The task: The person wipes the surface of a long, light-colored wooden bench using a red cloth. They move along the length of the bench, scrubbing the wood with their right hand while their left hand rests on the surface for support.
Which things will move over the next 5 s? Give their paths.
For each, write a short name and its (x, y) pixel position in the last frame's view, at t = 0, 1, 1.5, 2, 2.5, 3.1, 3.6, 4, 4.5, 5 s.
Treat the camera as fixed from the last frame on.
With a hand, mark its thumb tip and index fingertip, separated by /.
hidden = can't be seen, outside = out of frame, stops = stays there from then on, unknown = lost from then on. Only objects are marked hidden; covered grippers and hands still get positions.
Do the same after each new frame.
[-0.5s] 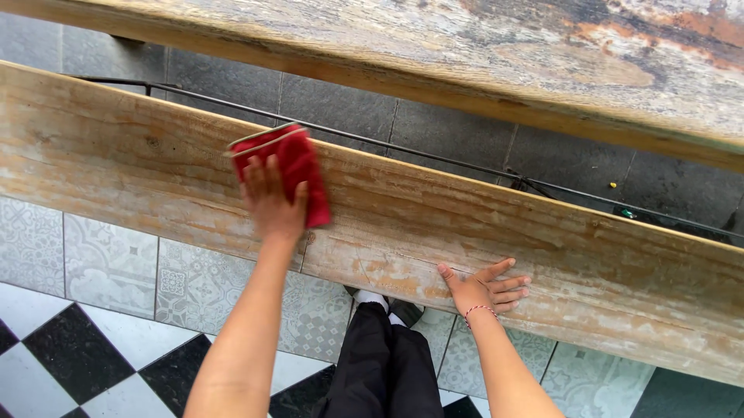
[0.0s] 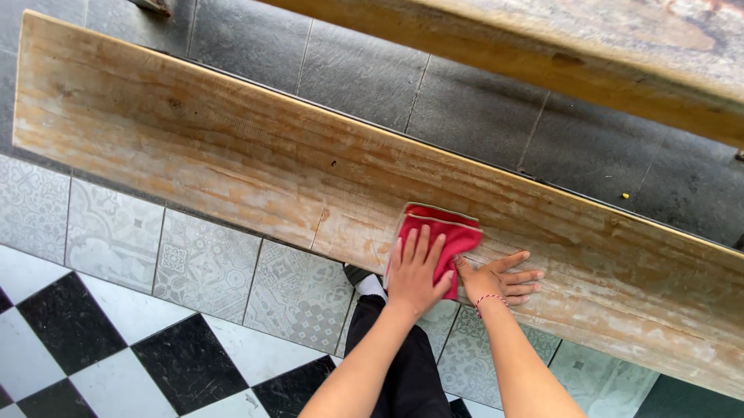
red cloth: (432, 246) (372, 230) (218, 174) (197, 169) (215, 175) (169, 101) (327, 143) (164, 89) (264, 173) (256, 186)
left hand: (452, 275)/(443, 236) (388, 242)/(372, 209) (233, 178)/(204, 158) (208, 170)/(188, 148) (242, 189)/(219, 152) (193, 95)/(162, 76) (355, 153)/(350, 125) (194, 95)/(166, 60) (291, 183)/(281, 150) (281, 200)/(268, 166)
right hand: (453, 258)/(526, 256) (464, 254)/(540, 255) (467, 255)/(543, 256) (452, 253)/(500, 253) (446, 254)/(492, 253) (454, 256)/(501, 254) (453, 256)/(499, 254) (460, 257)/(508, 257) (462, 251)/(507, 250) (462, 244)/(507, 244)

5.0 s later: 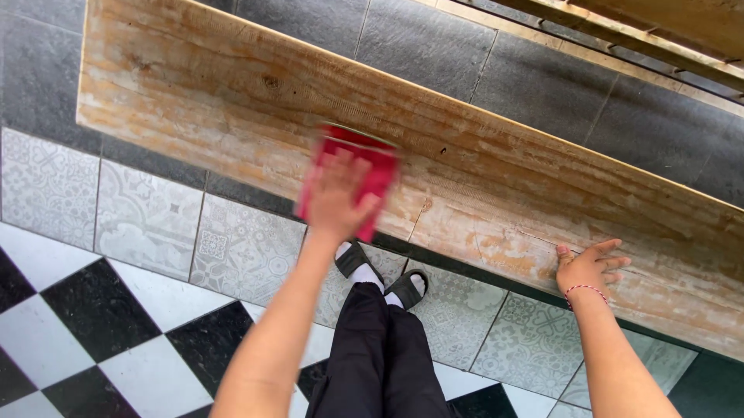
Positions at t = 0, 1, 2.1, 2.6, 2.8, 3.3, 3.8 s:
red cloth: (348, 181) (218, 170) (58, 117) (208, 121) (62, 42) (231, 62) (148, 57)
left hand: (374, 196)/(363, 159) (240, 166)/(203, 153) (52, 93)/(21, 91) (229, 143)/(232, 106) (98, 36)/(56, 5) (264, 44)/(252, 50) (179, 63)/(157, 30)
right hand: (565, 243)/(617, 243) (561, 245)/(613, 242) (420, 207)/(457, 210) (399, 202)/(439, 207) (396, 202)/(435, 207) (403, 209)/(440, 208) (406, 197)/(444, 197)

